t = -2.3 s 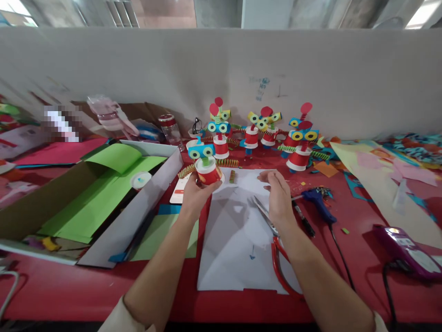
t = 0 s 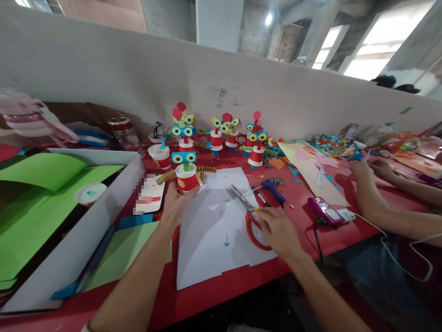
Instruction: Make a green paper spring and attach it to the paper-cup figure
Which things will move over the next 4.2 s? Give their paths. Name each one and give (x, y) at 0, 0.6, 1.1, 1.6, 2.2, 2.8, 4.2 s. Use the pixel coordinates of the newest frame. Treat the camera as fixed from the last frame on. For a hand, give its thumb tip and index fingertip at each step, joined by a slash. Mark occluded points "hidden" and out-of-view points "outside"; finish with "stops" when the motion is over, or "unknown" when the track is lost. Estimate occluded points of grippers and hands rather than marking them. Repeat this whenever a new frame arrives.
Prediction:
paper-cup figure with blue eyes and spring arms: (186, 175) (188, 172) (174, 167) (183, 170) (176, 169) (178, 169) (188, 189)
left hand: (199, 186)/(187, 178) (199, 184)/(186, 176) (186, 178)/(175, 171) (194, 182)/(183, 175) (190, 179)/(179, 174) (190, 180)/(179, 174) (200, 201)/(187, 191)
right hand: (259, 214)/(255, 210) (272, 190)/(275, 190) (240, 193)/(237, 192) (194, 206)/(196, 201) (190, 214)/(191, 201) (179, 232)/(180, 224) (202, 238)/(201, 219)

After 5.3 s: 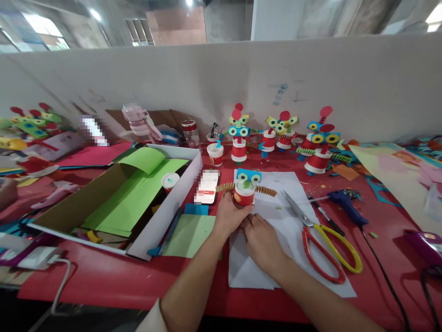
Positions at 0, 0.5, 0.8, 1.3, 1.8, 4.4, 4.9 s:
right hand: (249, 230)/(240, 226) (270, 250)/(264, 258) (272, 253)/(266, 256) (270, 254)/(259, 254) (268, 253)/(260, 255) (200, 307)/(184, 308) unknown

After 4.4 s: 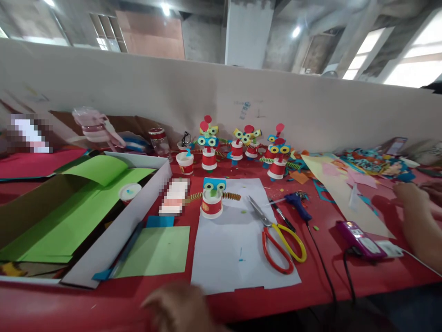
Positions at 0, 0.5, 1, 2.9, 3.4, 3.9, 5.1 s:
small blue paper square: (160, 221) (160, 221) (160, 221) (21, 322) (163, 241) (158, 238) (158, 238)
pale green paper sheet: (153, 251) (153, 251) (153, 251) (153, 251) (150, 299) (146, 272) (146, 272)

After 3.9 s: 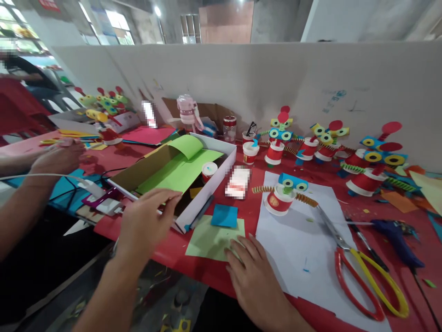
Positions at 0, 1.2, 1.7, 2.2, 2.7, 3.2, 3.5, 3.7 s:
large bright green paper sheet: (176, 166) (176, 166) (173, 142) (175, 161) (177, 177) (180, 175) (181, 173) hidden
left hand: (181, 199)/(186, 197) (185, 175)/(189, 178) (162, 132)/(165, 131) unknown
right hand: (229, 266)/(223, 251) (232, 249)/(227, 251) unknown

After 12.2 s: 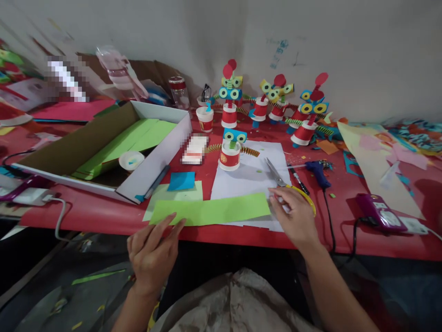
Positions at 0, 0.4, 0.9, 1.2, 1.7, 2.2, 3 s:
bright green paper strip: (211, 210) (216, 209) (217, 228) (218, 256) (209, 211) stops
left hand: (174, 228)/(183, 220) (183, 231)/(192, 225) (188, 258)/(198, 253) unknown
right hand: (274, 197)/(269, 190) (290, 206)/(286, 191) (230, 239)/(222, 226) (239, 255)/(230, 246) (228, 233)/(229, 243) (222, 225)/(226, 237) (227, 227)/(231, 228)

